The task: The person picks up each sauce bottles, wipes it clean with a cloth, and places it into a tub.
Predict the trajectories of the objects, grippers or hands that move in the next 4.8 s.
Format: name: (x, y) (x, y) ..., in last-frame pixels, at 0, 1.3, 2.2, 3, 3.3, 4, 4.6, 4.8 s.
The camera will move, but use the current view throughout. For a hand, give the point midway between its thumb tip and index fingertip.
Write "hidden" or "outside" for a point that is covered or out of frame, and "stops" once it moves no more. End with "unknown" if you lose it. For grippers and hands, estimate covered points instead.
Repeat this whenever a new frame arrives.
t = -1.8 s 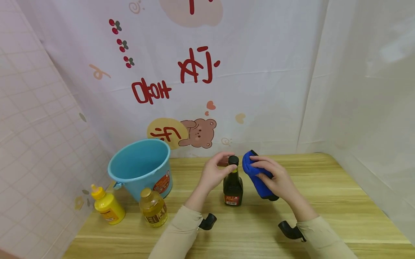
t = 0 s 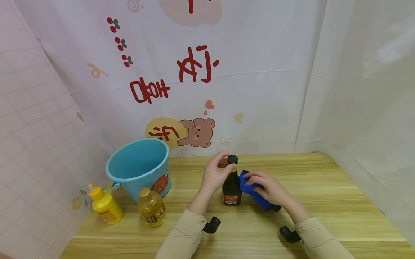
blue cloth: (256, 191) (259, 196) (260, 201) (254, 176) (252, 177) (253, 187) (256, 191) (256, 191)
right hand: (251, 189) (251, 195) (250, 205) (248, 172) (246, 174) (247, 185) (250, 189) (250, 189)

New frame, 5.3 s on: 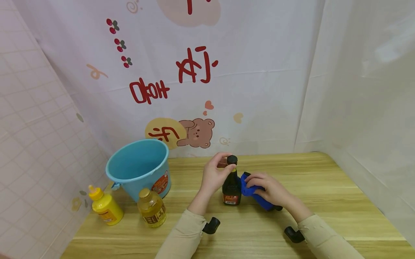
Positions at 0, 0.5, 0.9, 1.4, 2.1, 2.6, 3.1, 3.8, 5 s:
blue cloth: (257, 193) (259, 197) (259, 200) (259, 200) (261, 199) (264, 193) (264, 189) (262, 184) (252, 177)
right hand: (251, 191) (250, 197) (248, 203) (248, 205) (250, 201) (256, 191) (258, 185) (255, 181) (245, 174)

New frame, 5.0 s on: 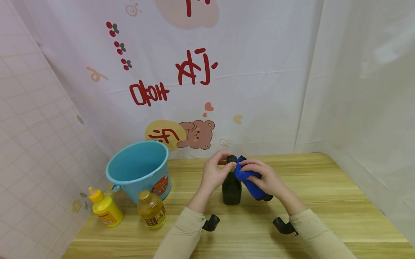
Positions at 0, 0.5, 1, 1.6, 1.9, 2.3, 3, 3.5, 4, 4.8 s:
blue cloth: (252, 179) (253, 186) (256, 189) (258, 191) (259, 196) (259, 200) (260, 183) (252, 177) (252, 184) (257, 193)
right hand: (245, 176) (246, 184) (249, 187) (251, 191) (250, 197) (249, 204) (253, 180) (245, 173) (245, 181) (250, 191)

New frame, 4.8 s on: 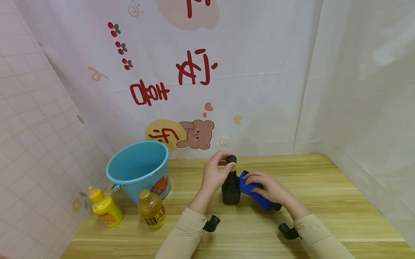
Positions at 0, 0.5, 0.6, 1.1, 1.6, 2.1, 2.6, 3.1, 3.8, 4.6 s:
dark soy sauce bottle: (231, 185) (231, 185) (231, 185) (231, 185) (231, 185) (231, 185) (231, 184) (231, 185) (217, 175) (178, 136)
blue cloth: (257, 191) (258, 194) (258, 197) (258, 199) (260, 199) (268, 195) (273, 193) (279, 191) (284, 190) (283, 190)
left hand: (235, 160) (235, 160) (235, 159) (235, 159) (235, 159) (235, 160) (236, 162) (236, 163) (218, 148) (168, 102)
right hand: (250, 190) (249, 194) (249, 196) (247, 201) (250, 200) (261, 188) (266, 186) (273, 183) (279, 181) (278, 181)

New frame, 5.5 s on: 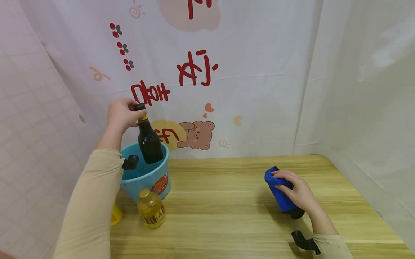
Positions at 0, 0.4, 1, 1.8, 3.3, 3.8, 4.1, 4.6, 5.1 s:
dark soy sauce bottle: (148, 140) (147, 151) (151, 159) stops
left hand: (142, 108) (139, 122) (145, 138) (150, 145) (153, 140) (155, 145) (154, 155) (152, 177) (151, 191)

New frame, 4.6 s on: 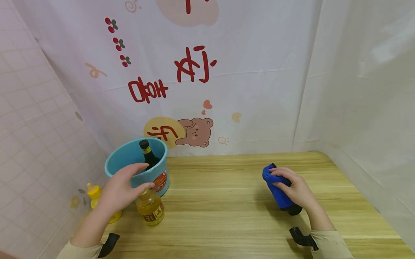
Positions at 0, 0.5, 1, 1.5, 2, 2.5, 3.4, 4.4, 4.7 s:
blue cloth: (280, 188) (279, 188) (278, 189) (278, 189) (277, 189) (277, 190) (272, 190) (254, 186) (248, 185)
clear bottle of yellow oil: (150, 207) (150, 207) (151, 207) (152, 208) (173, 201) (206, 197) (228, 192) stops
left hand: (150, 175) (149, 189) (148, 194) (148, 194) (171, 187) (206, 182) (231, 177) stops
right hand: (274, 180) (274, 180) (272, 181) (272, 182) (271, 182) (270, 183) (266, 184) (248, 182) (242, 181)

